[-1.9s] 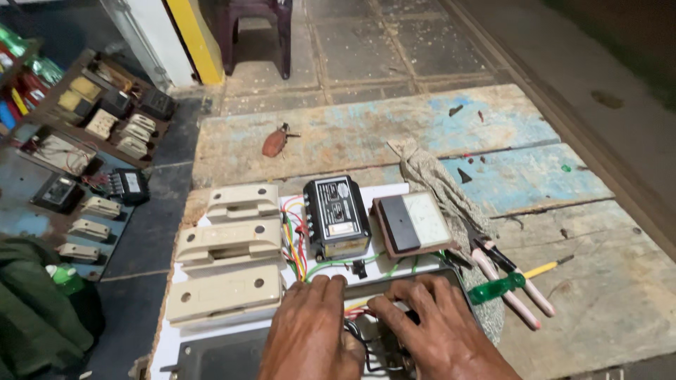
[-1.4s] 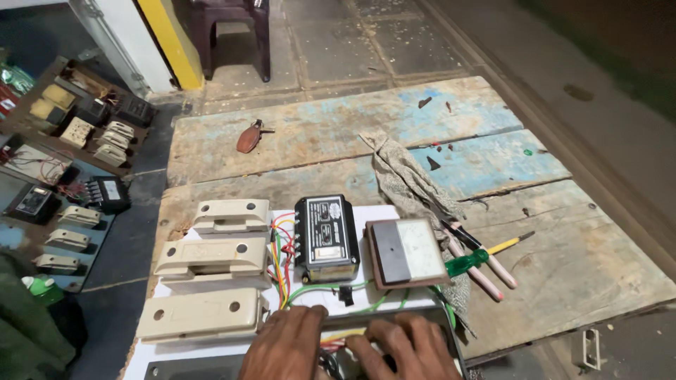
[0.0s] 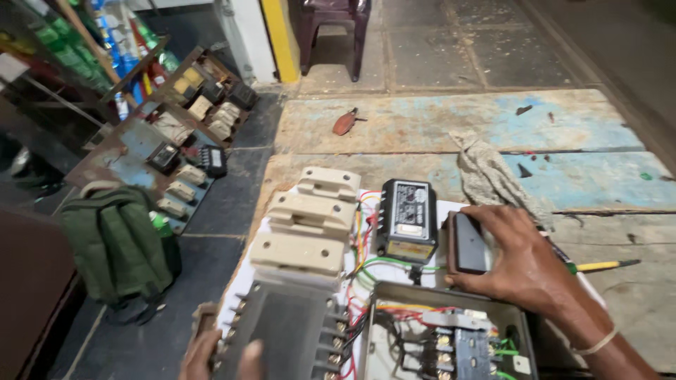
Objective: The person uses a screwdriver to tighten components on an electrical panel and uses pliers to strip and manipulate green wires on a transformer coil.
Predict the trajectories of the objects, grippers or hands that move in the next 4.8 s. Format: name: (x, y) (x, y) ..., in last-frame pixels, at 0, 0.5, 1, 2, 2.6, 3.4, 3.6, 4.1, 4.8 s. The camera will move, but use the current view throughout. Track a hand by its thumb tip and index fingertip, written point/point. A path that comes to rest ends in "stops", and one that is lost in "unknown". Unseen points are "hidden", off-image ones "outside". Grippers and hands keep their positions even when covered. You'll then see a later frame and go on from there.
white electrical panel board with fuses and meter: (359, 283) (359, 273) (352, 288) (367, 235) (378, 236) (389, 249) (398, 249) (399, 240) (399, 240)
green-handled screwdriver: (571, 269) (571, 269) (571, 269) (571, 269) (571, 269) (571, 269) (571, 269) (576, 293) outside
yellow-sleeved screwdriver shaft: (604, 265) (604, 265) (604, 265) (604, 265) (604, 265) (604, 265) (604, 265) (659, 272) (615, 306)
left hand: (249, 347)/(215, 337) (222, 312)/(216, 314) (214, 305)/(212, 311) (239, 159)/(241, 170) (359, 232)/(356, 196) outside/(459, 282) (468, 377)/(455, 286) outside/(468, 288) (500, 370)/(468, 279)
right hand: (449, 282)/(465, 206) (453, 280)/(475, 212) (446, 291)/(463, 219) (445, 328)/(491, 253) (453, 350)/(506, 257) (501, 371)/(520, 306) outside/(518, 315) (607, 303)/(598, 286) outside

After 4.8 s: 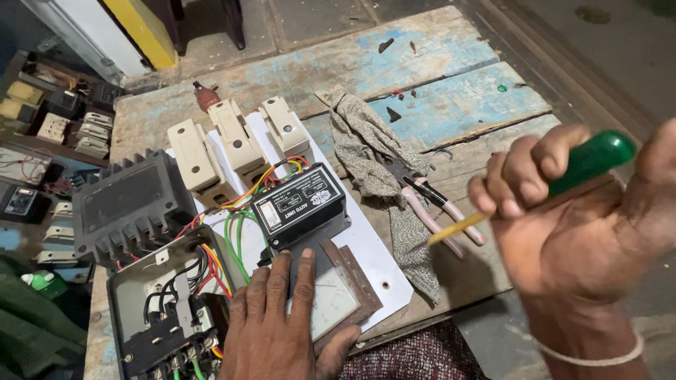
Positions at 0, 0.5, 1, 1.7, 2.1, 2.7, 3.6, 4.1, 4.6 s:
green-handled screwdriver: (565, 174) (499, 202) (492, 234) (388, 262) (378, 256) (444, 246) (497, 255) (504, 277) (477, 224)
yellow-sleeved screwdriver shaft: (456, 228) (414, 259) (410, 272) hidden hidden (393, 275) (415, 277) (404, 286) (390, 253)
right hand: (654, 149)/(552, 195) (561, 165)/(489, 210) (570, 211)/(480, 232) (378, 273)/(352, 277) (383, 228)/(363, 280) (478, 194)/(442, 244) (595, 219)/(529, 238) (584, 265)/(515, 269) (542, 201)/(481, 218)

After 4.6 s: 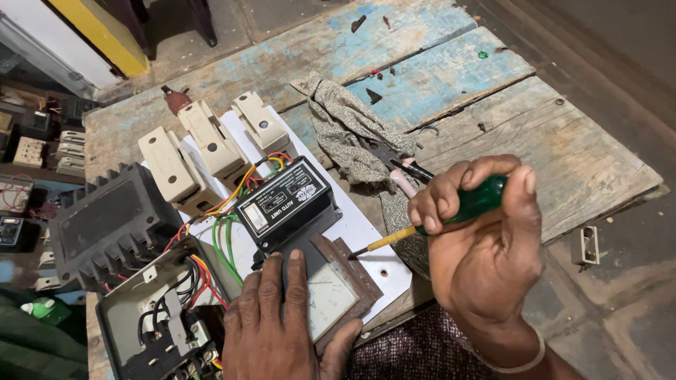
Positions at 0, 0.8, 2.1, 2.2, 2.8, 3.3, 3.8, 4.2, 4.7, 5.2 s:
green-handled screwdriver: (470, 203) (469, 214) (478, 264) (477, 285) (347, 241) (349, 235) (500, 189) (484, 180) (530, 181) (515, 205)
yellow-sleeved screwdriver shaft: (387, 241) (380, 243) (376, 258) (373, 264) (339, 257) (383, 239) (411, 227) (399, 216) (427, 223) (419, 246)
left hand: (351, 322)/(292, 250) (352, 325)/(295, 253) (355, 322)/(294, 251) (355, 323)/(294, 252) (355, 327)/(292, 253) (355, 326)/(292, 252) (346, 336)/(285, 252) (355, 338)/(288, 258) (356, 333)/(285, 259) (345, 338)/(284, 256)
right hand: (535, 173)/(472, 197) (542, 192)/(471, 217) (536, 259)/(475, 263) (530, 283)/(471, 279) (346, 197)/(325, 209) (358, 198)/(342, 230) (547, 151)/(503, 185) (537, 149)/(496, 191) (578, 145)/(540, 190) (563, 173)/(521, 214)

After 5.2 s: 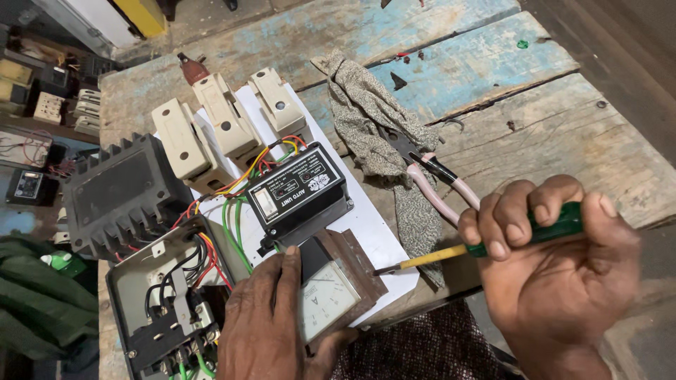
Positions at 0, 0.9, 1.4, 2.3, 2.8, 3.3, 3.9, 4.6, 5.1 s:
green-handled screwdriver: (541, 228) (508, 379) (513, 369) (445, 285) (485, 234) (416, 260) (343, 218) (342, 246) (645, 193)
yellow-sleeved screwdriver shaft: (428, 259) (409, 308) (400, 301) (375, 297) (384, 249) (351, 263) hidden hidden (493, 237)
left hand: (340, 338)/(285, 250) (350, 337)/(287, 249) (351, 341)/(287, 249) (350, 342)/(286, 248) (353, 334)/(289, 247) (351, 336)/(289, 249) (349, 339)/(290, 249) (348, 337)/(288, 250) (362, 322)/(298, 264)
right hand: (601, 200)/(547, 239) (518, 370)/(488, 378) (486, 352)/(465, 346) (477, 274)/(433, 286) (560, 206)/(483, 238) (441, 272)/(404, 250) (304, 230)/(302, 241) (345, 218)/(348, 256) outside/(673, 205)

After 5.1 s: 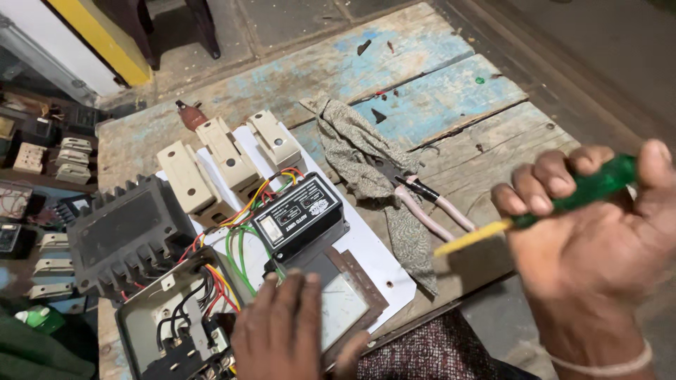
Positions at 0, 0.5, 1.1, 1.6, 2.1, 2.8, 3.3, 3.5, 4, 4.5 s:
green-handled screwdriver: (576, 193) (533, 193) (538, 188) (479, 241) (476, 240) (483, 251) (653, 239) (551, 227) (518, 176) (480, 187)
yellow-sleeved screwdriver shaft: (470, 239) (459, 242) (447, 245) (373, 214) (370, 215) (392, 223) (508, 259) (478, 260) (416, 240) (396, 245)
left hand: (365, 328)/(305, 277) (491, 259)/(491, 283) (415, 190)/(429, 217) (358, 186)/(383, 230) (352, 188)/(377, 229) (379, 197)/(402, 233) (470, 243)/(532, 267) (442, 250)/(500, 286) (333, 351)/(326, 351) (318, 351)/(314, 350)
right hand: (659, 152)/(594, 200) (547, 137)/(540, 191) (578, 133)/(565, 163) (514, 213)/(494, 223) (506, 221)/(493, 229) (495, 247)/(490, 250) outside/(620, 257) (590, 182)/(536, 241) (559, 117)/(511, 191) (514, 133)/(473, 189)

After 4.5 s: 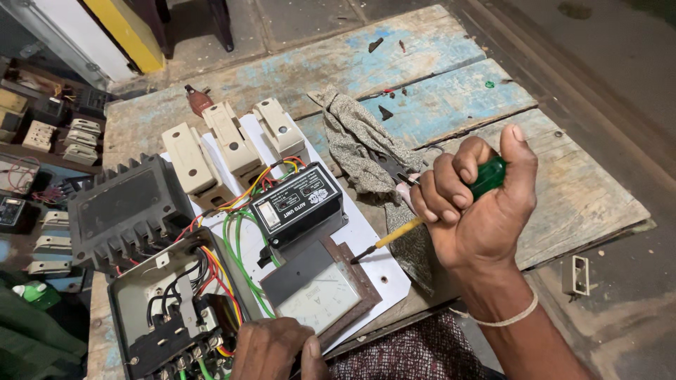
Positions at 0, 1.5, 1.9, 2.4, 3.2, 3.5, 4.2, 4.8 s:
green-handled screwdriver: (484, 179) (420, 198) (351, 190) (338, 204) (317, 226) (320, 220) (326, 205) (351, 214)
yellow-sleeved screwdriver shaft: (395, 234) (381, 241) hidden hidden hidden hidden hidden (357, 242)
left hand: (312, 338)/(308, 337) (315, 335)/(311, 334) (317, 332)/(313, 327) (359, 325)/(300, 260) (358, 323)/(300, 257) stops
right hand: (521, 125)/(477, 181) (450, 158)/(409, 195) (322, 194)/(318, 212) (312, 214)/(351, 252) (290, 170)/(316, 245) (322, 148)/(324, 218) (317, 140)/(303, 215) (355, 132)/(339, 190)

